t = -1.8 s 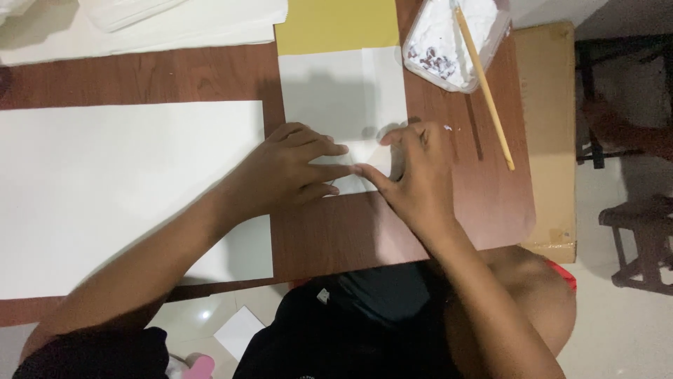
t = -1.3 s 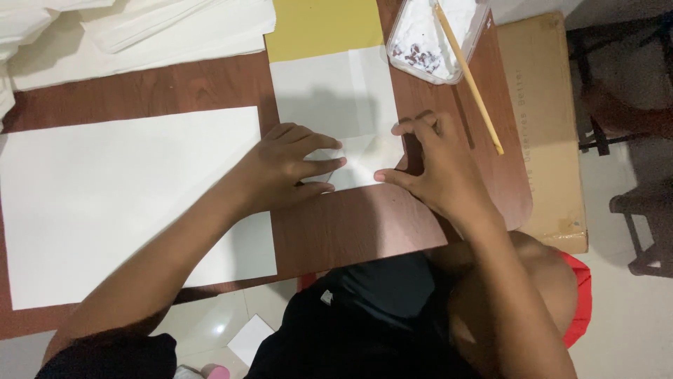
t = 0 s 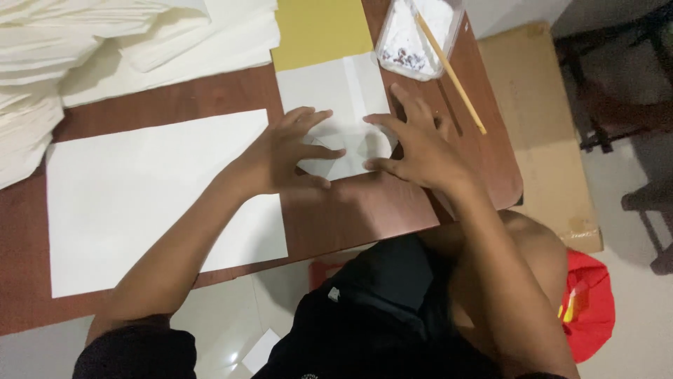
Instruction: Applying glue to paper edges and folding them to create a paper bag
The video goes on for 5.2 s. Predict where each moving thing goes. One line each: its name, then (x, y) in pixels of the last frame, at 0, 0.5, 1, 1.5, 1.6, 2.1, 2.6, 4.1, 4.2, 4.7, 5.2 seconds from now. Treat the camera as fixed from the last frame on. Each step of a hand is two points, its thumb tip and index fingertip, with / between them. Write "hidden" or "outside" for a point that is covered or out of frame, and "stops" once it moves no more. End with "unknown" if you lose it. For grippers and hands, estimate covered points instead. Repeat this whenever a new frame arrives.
white paper bag: (334, 118) (323, 133) (312, 156) (369, 218) (382, 223) (401, 221) (396, 237) outside outside (519, 295) (495, 234)
yellow cardboard template: (321, 40) (321, 40) (321, 40) (335, 104) (337, 116) (344, 123) (333, 118) outside outside outside (315, 188)
left hand: (331, 184)/(337, 158) (334, 177)/(339, 136) (328, 221)/(323, 193) (352, 292)/(370, 260) (362, 300)/(385, 271) (264, 255)/(246, 224) (272, 253)/(246, 216) outside outside outside (270, 150)/(228, 117)
right hand: (365, 167)/(365, 123) (357, 167)/(361, 136) (353, 202)/(367, 190) (398, 254)/(394, 274) (390, 250)/(374, 279) (404, 244)/(391, 268) (404, 285)/(393, 313) outside outside (514, 335)/(514, 318) (450, 300)/(453, 271)

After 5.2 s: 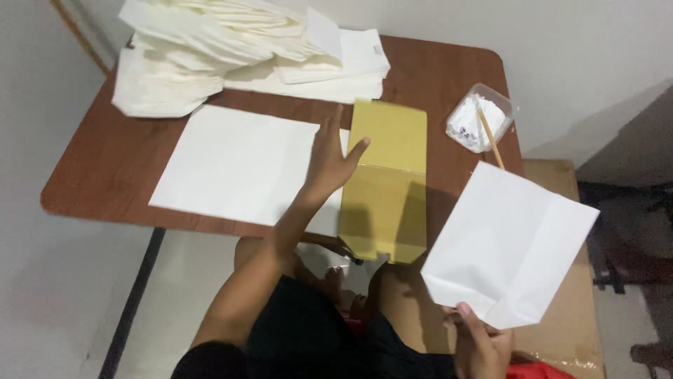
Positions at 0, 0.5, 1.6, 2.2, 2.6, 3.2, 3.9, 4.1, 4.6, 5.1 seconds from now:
white paper bag: (510, 247) (347, 196) outside outside hidden hidden hidden hidden hidden hidden
yellow cardboard template: (386, 177) (405, 157) (405, 157) (405, 157) (382, 170) (395, 147) (408, 157) (421, 153) (459, 134) (433, 137)
stack of white paper sheets: (247, 166) (247, 166) (247, 166) (247, 166) (256, 177) (266, 169) (265, 179) (259, 180) stops
single white paper sheet: hidden hidden hidden hidden hidden (270, 159) (274, 166) (279, 162) (376, 186) (378, 181)
left hand: (366, 141)/(344, 115) (325, 250)/(326, 268) outside (273, 207)/(271, 166) (248, 238)/(254, 213) (253, 225)/(257, 202) (242, 210)/(248, 206) (251, 206)/(256, 204) (349, 245)/(358, 242) (405, 266)/(396, 249)
right hand: (460, 305)/(466, 287) (386, 247)/(373, 254) (405, 284)/(391, 286) (410, 280)/(404, 280) (391, 265)/(403, 235) (413, 248)/(415, 232) (443, 226)/(440, 224) (459, 228)/(458, 225) (526, 196)/(521, 197) (505, 215)/(500, 213)

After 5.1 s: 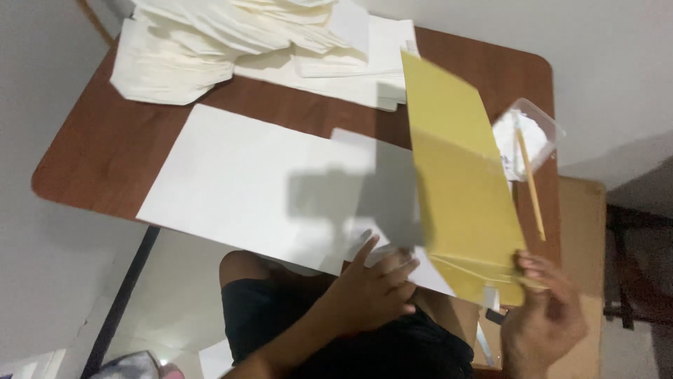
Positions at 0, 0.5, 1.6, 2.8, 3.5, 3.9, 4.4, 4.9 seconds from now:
yellow cardboard template: (463, 181) (421, 197) (429, 207) (422, 198) (429, 184) (427, 169) stops
stack of white paper sheets: (258, 187) (260, 186) (194, 168) stops
single white paper sheet: (391, 205) (481, 211) (481, 211) (366, 216) (365, 217) (366, 204) stops
left hand: (409, 309)/(402, 288) (227, 232)/(244, 260) (194, 208)/(183, 246) (360, 265)/(357, 230) (355, 259)/(355, 230) (357, 251)/(357, 222) (363, 248)/(365, 218) (375, 239)/(380, 213)
right hand: (535, 279)/(528, 274) (452, 280)/(447, 274) (472, 279)/(461, 278) (466, 273)/(462, 274) (458, 255)/(458, 248) (449, 247)/(444, 236) (450, 258)/(444, 242) (437, 263)/(439, 246)

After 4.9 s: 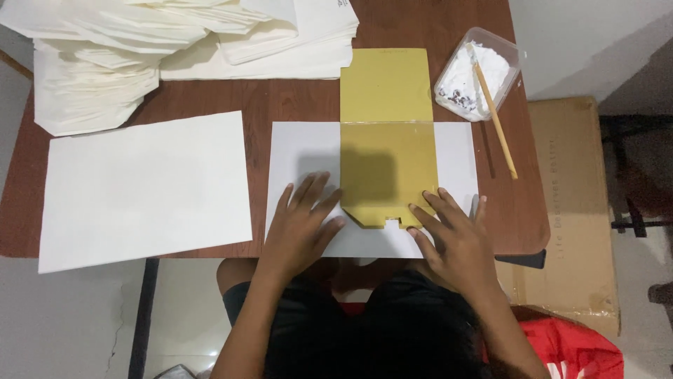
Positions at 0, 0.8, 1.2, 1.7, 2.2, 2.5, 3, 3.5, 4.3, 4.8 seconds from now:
yellow cardboard template: (388, 139) (390, 141) (390, 141) (390, 141) (389, 141) (389, 140) (390, 139) (395, 110) stops
single white paper sheet: (334, 181) (334, 181) (334, 181) (334, 181) (331, 182) (331, 178) (326, 173) (323, 189) (365, 187) (389, 190)
clear plastic glue tub: (476, 75) (476, 75) (479, 67) (482, 57) stops
wooden glue brush: (492, 114) (492, 114) (494, 93) (510, 83) stops
left hand: (344, 222)/(343, 194) (346, 227)/(345, 201) (346, 228)/(345, 201) (348, 227)/(350, 200) (349, 229)/(346, 202) (350, 229)/(346, 192) (348, 224)/(342, 192) (290, 260)/(309, 269) (371, 247)/(372, 261) (407, 264)/(392, 262)
right hand: (411, 232)/(411, 213) (482, 142)/(513, 121) (471, 111)/(529, 58) (484, 148)/(488, 115) (414, 234)/(413, 215) (416, 235)/(416, 214) (413, 236)/(415, 210) (420, 232)/(421, 216) (413, 233)/(417, 209) (425, 224)/(418, 198)

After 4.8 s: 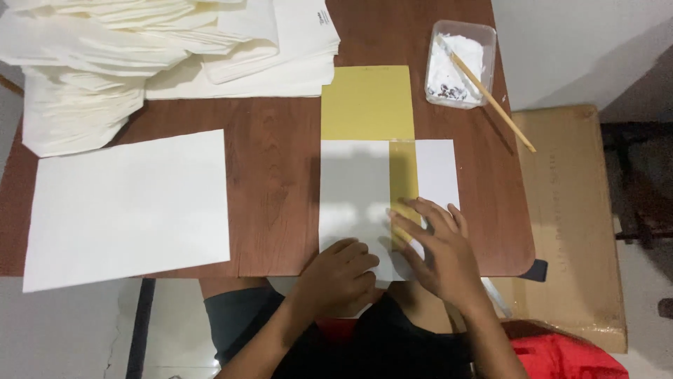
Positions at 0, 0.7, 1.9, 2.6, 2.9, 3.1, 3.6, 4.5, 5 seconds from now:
single white paper sheet: (370, 205) (376, 202) (368, 211) (386, 202) (384, 204) (385, 206) (387, 208) stops
wooden glue brush: (486, 95) (486, 95) (486, 95) (486, 95) (486, 95) (486, 95) (486, 95) (511, 76) (536, 42)
left hand: (381, 284)/(366, 282) (344, 226)/(349, 187) (342, 200)/(340, 174) (344, 177)/(352, 145) (343, 179)/(352, 147) (343, 182)/(353, 145) (363, 198)/(363, 148) (358, 189)/(362, 157) (360, 188)/(361, 155)
right hand: (399, 243)/(392, 217) (394, 238)/(393, 222) (362, 242)/(364, 200) (339, 306)/(311, 237) (347, 345)/(317, 269) (359, 331)/(344, 276) (465, 276)/(445, 292) (536, 106)/(550, 89) (569, 21)/(537, 36)

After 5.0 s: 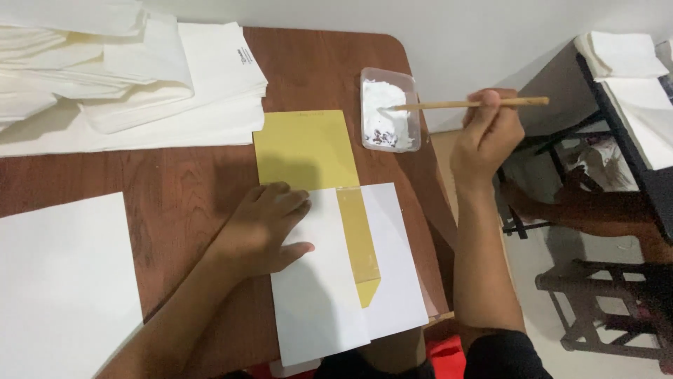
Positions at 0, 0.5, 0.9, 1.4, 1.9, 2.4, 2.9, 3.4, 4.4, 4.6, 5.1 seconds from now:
wooden glue brush: (465, 104) (471, 135) (443, 182) (439, 190) (436, 195) (436, 194) (432, 164) (431, 171) (468, 120) (468, 117) (475, 117)
left hand: (310, 246)/(307, 209) (313, 247)/(310, 205) (315, 250)/(312, 206) (315, 250)/(313, 208) (316, 251)/(314, 209) (315, 251)/(314, 209) (320, 262)/(314, 210) (321, 261)/(314, 210) (322, 266)/(321, 213) (326, 275)/(322, 214) (323, 276)/(323, 213)
right hand: (498, 94)/(467, 100) (528, 154)/(504, 139) (500, 191)/(474, 174) (476, 188)/(459, 183) (466, 199)/(445, 187) (464, 189)/(440, 185) (461, 134)/(442, 152) (481, 157)/(461, 161) (490, 122)/(471, 120) (485, 116)/(473, 117) (455, 104)/(454, 114)

